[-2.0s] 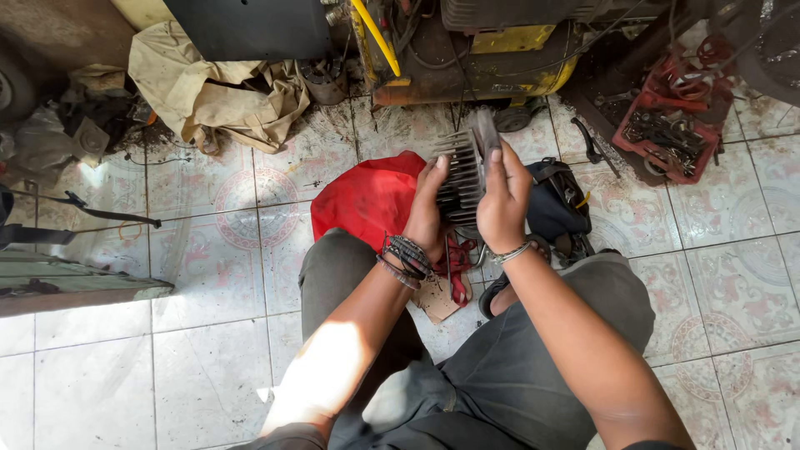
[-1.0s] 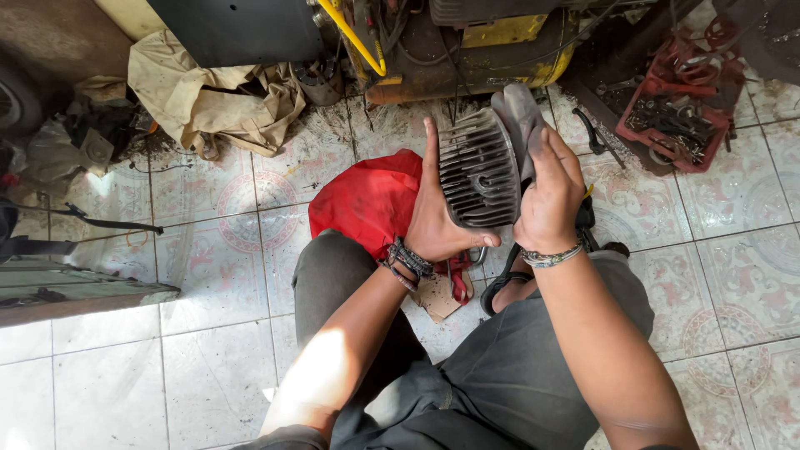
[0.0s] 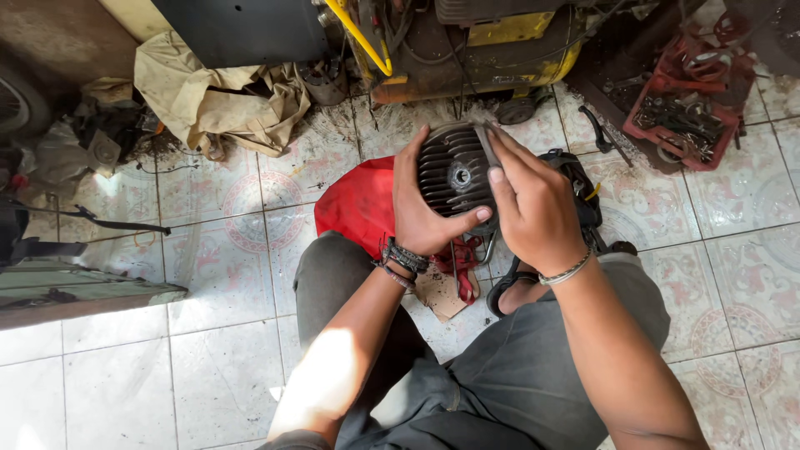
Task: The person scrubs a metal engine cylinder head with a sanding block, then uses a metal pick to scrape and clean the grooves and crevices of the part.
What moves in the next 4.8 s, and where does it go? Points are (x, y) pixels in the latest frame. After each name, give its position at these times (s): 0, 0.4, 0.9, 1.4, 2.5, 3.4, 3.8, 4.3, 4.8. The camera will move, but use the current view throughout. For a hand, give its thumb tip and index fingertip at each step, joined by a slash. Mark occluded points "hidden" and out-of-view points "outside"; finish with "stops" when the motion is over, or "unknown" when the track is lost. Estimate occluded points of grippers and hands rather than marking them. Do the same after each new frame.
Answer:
finned metal cylinder head: (455, 172) (444, 164) (435, 158) (436, 163) (424, 159) (399, 159) (398, 161) (404, 159) (394, 154)
flat gray sanding block: (489, 153) (481, 145) (471, 138) (477, 151) (459, 146) (422, 174) (417, 173) (424, 167) (424, 173)
left hand: (491, 224)/(425, 134) (474, 208)/(411, 133) (463, 200)/(398, 130) (467, 210)/(401, 133) (449, 188)/(391, 136) (390, 150)/(381, 160) (389, 149)/(381, 163) (402, 149)/(385, 162) (393, 146)/(370, 163)
right hand: (496, 174)/(486, 140) (490, 165)/(472, 136) (476, 161)/(463, 126) (491, 174)/(471, 136) (461, 166)/(453, 128) (425, 206)/(418, 168) (420, 205)/(416, 167) (426, 197)/(420, 159) (422, 203)/(412, 167)

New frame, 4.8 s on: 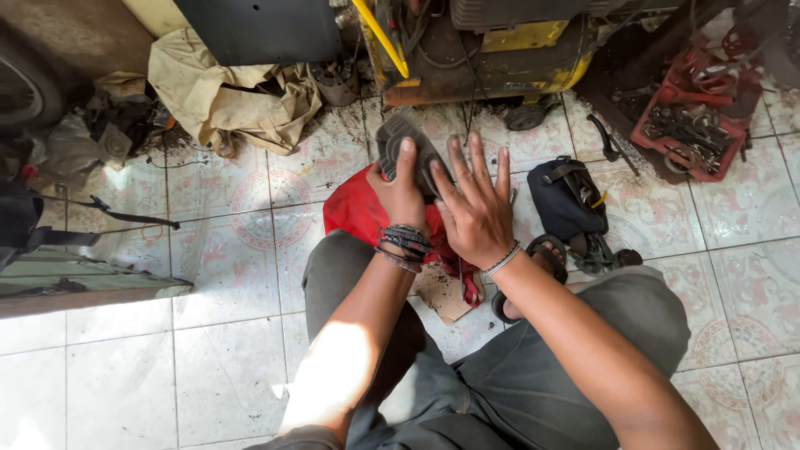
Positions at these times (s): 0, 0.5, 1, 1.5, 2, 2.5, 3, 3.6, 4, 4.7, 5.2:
finned metal cylinder head: (409, 155) (420, 159) (415, 158) (429, 164) (429, 160) (435, 166) (430, 158) (426, 162) (428, 166) (436, 168) (426, 164)
flat gray sanding block: (442, 173) (442, 179) (442, 184) (449, 187) (448, 181) (446, 176) hidden hidden hidden hidden (439, 191)
left hand: (410, 147)/(384, 163) (423, 155)/(398, 166) (408, 151)/(392, 167) (427, 149)/(401, 156) (440, 147)/(408, 154) (446, 154)/(416, 160) (440, 149)/(405, 157) (434, 150)/(405, 160) (437, 153)/(407, 161) (448, 154)/(422, 160) (430, 154)/(403, 162)
right hand: (437, 204)/(430, 167) (437, 193)/(435, 154) (445, 214)/(439, 177) (451, 221)/(449, 183) (450, 199)/(449, 165) (457, 196)/(457, 162) (455, 205)/(454, 169) (453, 211)/(449, 176) (451, 200)/(448, 164) (455, 190)/(456, 153) (441, 219)/(436, 182)

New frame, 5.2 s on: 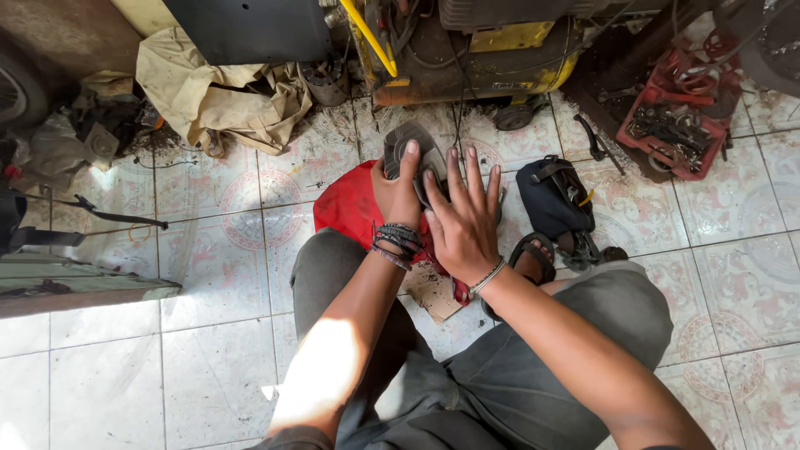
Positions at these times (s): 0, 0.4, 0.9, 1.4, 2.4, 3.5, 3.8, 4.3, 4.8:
left hand: (418, 151)/(391, 160) (426, 153)/(400, 161) (422, 145)/(397, 155) (432, 157)/(406, 163) (424, 153)/(402, 161) (435, 150)/(411, 157) (426, 143)/(406, 156) (423, 145)/(398, 155) (435, 154)/(410, 161)
right hand: (429, 215)/(423, 178) (433, 192)/(432, 156) (433, 211)/(429, 175) (442, 187)/(440, 151) (438, 186)/(432, 148) (452, 192)/(445, 154) (438, 194)/(434, 158) (443, 208)/(434, 171) (447, 196)/(445, 160)

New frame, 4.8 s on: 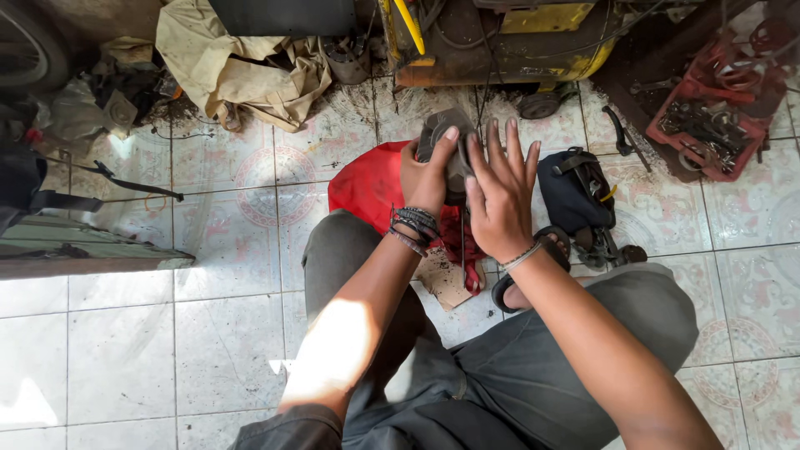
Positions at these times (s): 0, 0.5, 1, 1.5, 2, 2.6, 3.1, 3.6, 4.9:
finned metal cylinder head: (446, 151) (430, 139) (442, 150) (444, 146) (441, 144) (434, 138) (449, 151) (495, 151) (454, 147)
flat gray sanding block: hidden hidden hidden hidden hidden hidden (520, 112) (545, 109) hidden
left hand: (461, 137)/(431, 143) (427, 121)/(407, 136) (450, 137)/(423, 145) (455, 132)/(425, 140) (446, 129)/(422, 140) (439, 127)/(411, 139) (448, 133)/(425, 142) (477, 146)/(456, 135) (451, 128)/(437, 136)
right hand: (471, 182)/(471, 144) (470, 213)/(461, 180) (462, 181)/(457, 142) (464, 179)/(465, 140) (449, 176)/(453, 141) (446, 182)/(446, 148) (527, 129)/(517, 101) (554, 124)/(542, 92) (474, 185)/(469, 151)

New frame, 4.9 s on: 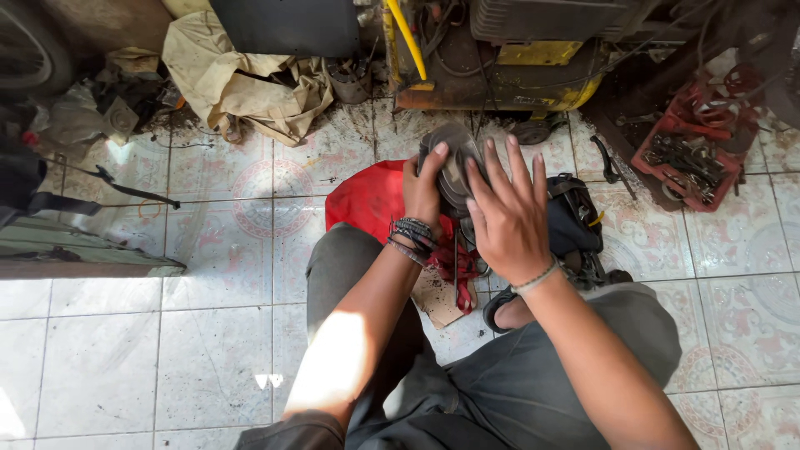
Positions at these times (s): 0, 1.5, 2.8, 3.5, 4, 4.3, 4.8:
finned metal cylinder head: (451, 167) (442, 170) (447, 173) (440, 173) (442, 180) stops
left hand: (450, 149)/(435, 156) (450, 156)/(424, 157) (445, 157)/(425, 159) (447, 158)/(426, 161) (452, 166)/(425, 167) (460, 166)/(433, 163) (448, 167)/(426, 170)
right hand: (470, 204)/(467, 172) (460, 203)/(462, 167) (505, 167)/(493, 137) (462, 185)/(458, 148) (466, 191)/(462, 159) (467, 186)/(464, 153) (456, 194)/(454, 160)

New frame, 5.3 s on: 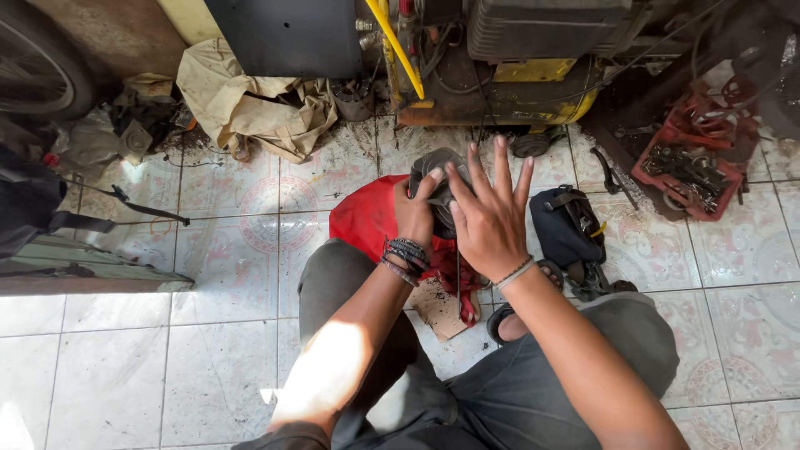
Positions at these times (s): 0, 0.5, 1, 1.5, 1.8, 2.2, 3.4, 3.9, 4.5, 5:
left hand: (445, 175)/(424, 181) (439, 169)/(422, 178) (443, 174)/(419, 174) (422, 169)/(413, 169) (435, 175)/(417, 175) (429, 169)/(409, 173) (427, 173)/(413, 179) (433, 177)/(416, 179) stops
right hand: (453, 207)/(448, 176) (463, 204)/(457, 171) (461, 217)/(459, 183) (524, 200)/(519, 168) (453, 214)/(449, 180) (453, 215)/(449, 181) (450, 190)/(444, 158) (458, 204)/(449, 170) (443, 198)/(440, 164) (445, 199)/(442, 170)

